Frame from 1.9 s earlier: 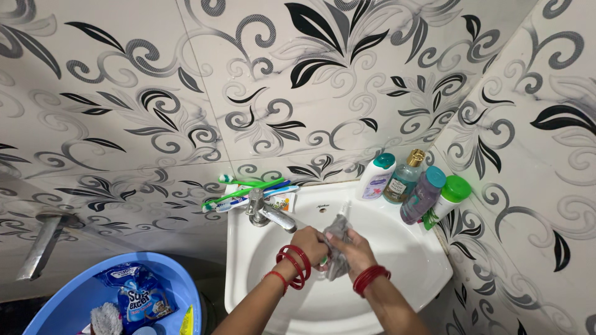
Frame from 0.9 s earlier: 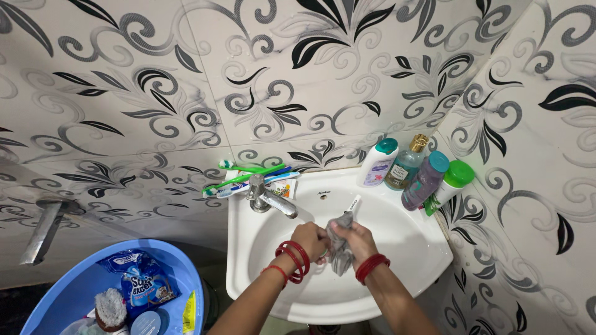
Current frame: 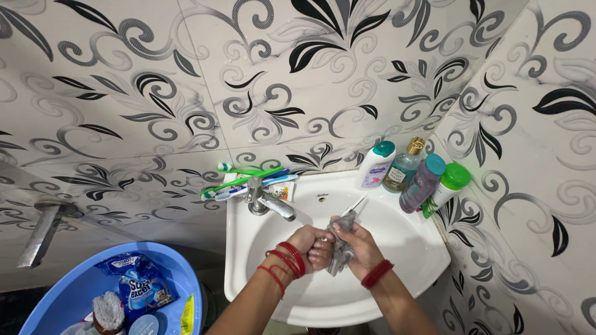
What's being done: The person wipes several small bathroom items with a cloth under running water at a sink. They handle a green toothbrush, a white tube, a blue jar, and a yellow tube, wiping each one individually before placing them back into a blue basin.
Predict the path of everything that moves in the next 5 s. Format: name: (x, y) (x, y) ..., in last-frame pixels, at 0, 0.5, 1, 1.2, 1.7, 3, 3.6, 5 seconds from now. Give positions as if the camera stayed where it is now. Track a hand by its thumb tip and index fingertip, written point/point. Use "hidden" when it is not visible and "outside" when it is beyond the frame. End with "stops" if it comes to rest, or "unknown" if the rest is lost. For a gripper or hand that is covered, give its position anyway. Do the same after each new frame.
white panda-pattern toothbrush: (341, 221) (345, 224) (337, 231) (345, 229) (328, 226) (330, 228) (327, 219) (230, 172)
grey cloth: (342, 242) (367, 226) (345, 240) (370, 227) (341, 238) (352, 232) (345, 269) (320, 236)
left hand: (328, 237)/(323, 240) (322, 242)/(322, 246) (326, 240)/(330, 249) (322, 244)/(327, 255) (328, 226)/(324, 226) (330, 203)/(326, 204) (321, 189)/(318, 194) (213, 182)/(209, 176)
right hand: (338, 227)/(333, 223) (376, 203)/(370, 206) (345, 222)/(346, 222) (372, 212)/(372, 214) (332, 238)/(332, 212) (343, 226)/(342, 220) (335, 275)/(335, 268) (273, 171)/(266, 167)

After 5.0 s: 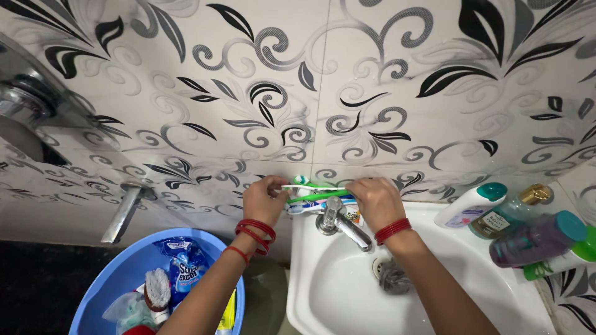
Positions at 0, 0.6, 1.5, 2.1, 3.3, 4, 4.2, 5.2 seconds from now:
round blue jar: (181, 307) (181, 307) (181, 307) (181, 307) (146, 293) (264, 322) outside (376, 313)
left hand: (288, 191)/(285, 183) (282, 178)/(280, 183) (138, 304)/(139, 308) (156, 322)/(152, 320) (116, 292)/(132, 275) (249, 269)/(280, 299) (332, 288)/(353, 318) (352, 286)/(380, 302)
right hand: (354, 193)/(348, 187) (360, 193)/(355, 185) (154, 278)/(147, 274) (175, 311)/(162, 286) (134, 291)/(145, 265) outside/(231, 333) outside (377, 278)/(390, 265)

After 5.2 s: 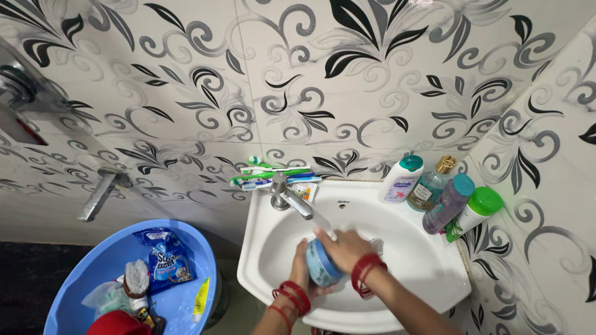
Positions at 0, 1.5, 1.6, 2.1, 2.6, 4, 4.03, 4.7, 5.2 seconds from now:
grey cloth: (372, 249) (372, 249) (345, 251) (447, 264) (455, 273) stops
round blue jar: (323, 262) (308, 228) (309, 229) (316, 231) (314, 231) (316, 228) (316, 228) (311, 241) (303, 244)
left hand: (304, 241)/(330, 256) (290, 215)/(307, 219) (290, 214)/(309, 220) (299, 215)/(313, 222) (298, 217)/(313, 220) (298, 219)/(315, 223) (297, 221)/(313, 223) (301, 232)/(314, 238) (298, 227)/(306, 226)
right hand: (315, 225)/(331, 220) (331, 222)/(328, 210) (352, 244)/(344, 225) (437, 273)/(449, 251) (361, 224)/(367, 208) (320, 212)/(330, 201) (319, 213)/(329, 203) (326, 219)/(321, 226) (292, 186)/(302, 183)

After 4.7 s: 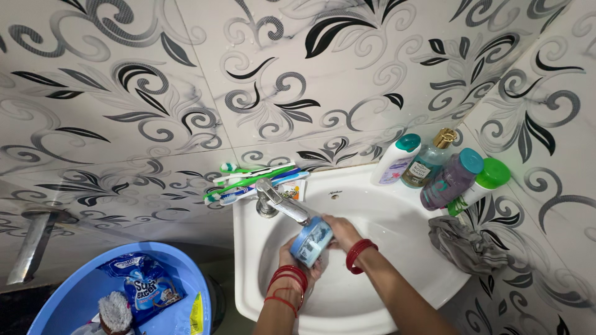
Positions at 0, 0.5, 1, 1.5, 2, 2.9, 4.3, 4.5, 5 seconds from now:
grey cloth: (464, 246) (464, 246) (464, 246) (479, 250) (426, 238) (381, 222) (375, 188) (375, 205) (341, 178)
round blue jar: (311, 241) (304, 247) (315, 245) (328, 242) (351, 246) (379, 236) (346, 205) (344, 198) (344, 195)
left hand: (298, 234)/(313, 237) (294, 230)/(302, 226) (304, 232)/(306, 228) (336, 256)/(319, 232) (350, 265)/(344, 235) (390, 260)/(369, 224) (340, 192)/(334, 186) (336, 189)/(336, 185) (309, 180)/(317, 171)
right hand: (323, 215)/(318, 222) (286, 197)/(296, 189) (266, 225)/(278, 214) (453, 250)/(450, 231) (424, 230)/(428, 208) (399, 201)/(379, 197) (397, 194)/(377, 188) (370, 218)/(396, 197) (336, 215)/(328, 175)

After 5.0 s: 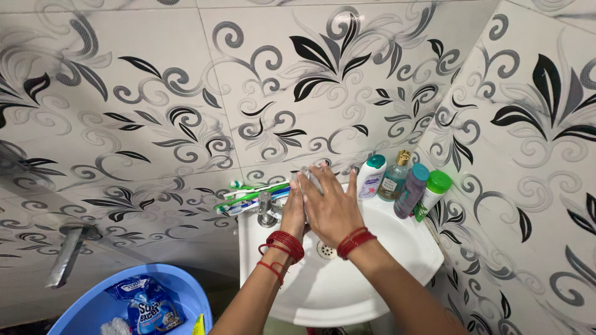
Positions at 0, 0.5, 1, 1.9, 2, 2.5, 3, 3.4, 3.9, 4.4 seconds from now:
grey cloth: (313, 181) (322, 204) (329, 190) (315, 191) (326, 198) (313, 193) (327, 219) (339, 207) (341, 205) (346, 211)
round blue jar: (317, 194) (317, 192) (319, 206) (311, 208) (314, 202) (323, 198) (313, 193) (319, 207) (322, 213) (330, 197)
left hand: (291, 184)/(298, 181) (290, 177)/(307, 174) (303, 184)/(317, 184) (300, 183)/(311, 181) (301, 181)/(310, 180) (294, 184)/(304, 183) (289, 183)/(299, 180) (311, 193)/(318, 190) (306, 191)/(311, 191) (319, 192)/(315, 190)
right hand: (308, 202)/(302, 175) (325, 230)/(312, 203) (332, 192)/(330, 174) (316, 190)/(314, 171) (330, 189)/(330, 175) (308, 208)/(306, 188) (339, 197)/(337, 191) (338, 189)/(335, 185) (335, 186)/(331, 191) (340, 195)/(347, 190)

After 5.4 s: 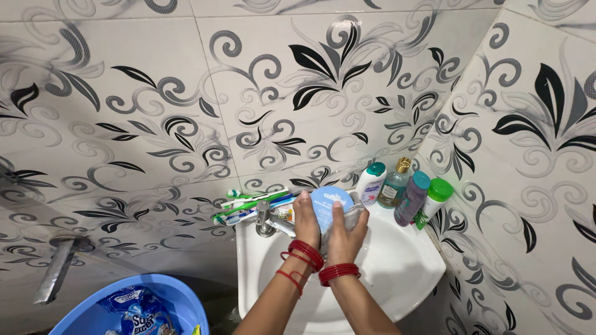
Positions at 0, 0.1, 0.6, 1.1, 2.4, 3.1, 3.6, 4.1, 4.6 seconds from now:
grey cloth: (348, 223) (347, 223) (353, 218) (354, 229) (341, 260) (349, 239) (330, 211) (347, 249) (337, 211)
round blue jar: (330, 208) (331, 206) (329, 225) (334, 222) (323, 229) (331, 228) (324, 223) (332, 233) hidden
left hand: (302, 194)/(308, 194) (302, 196)/(314, 195) (320, 196)/(321, 199) (311, 205)/(312, 202) (304, 207)/(330, 212) (317, 201)/(337, 213) (315, 205)/(336, 209) (320, 206)/(339, 218) (326, 205)/(345, 212)
right hand: (338, 205)/(350, 200) (332, 206)/(353, 202) (329, 202)/(326, 195) (335, 217)/(352, 209) (352, 241)/(352, 219) (353, 217)/(351, 201) (325, 228)/(322, 209) (354, 222)/(350, 210) (333, 229)/(332, 200)

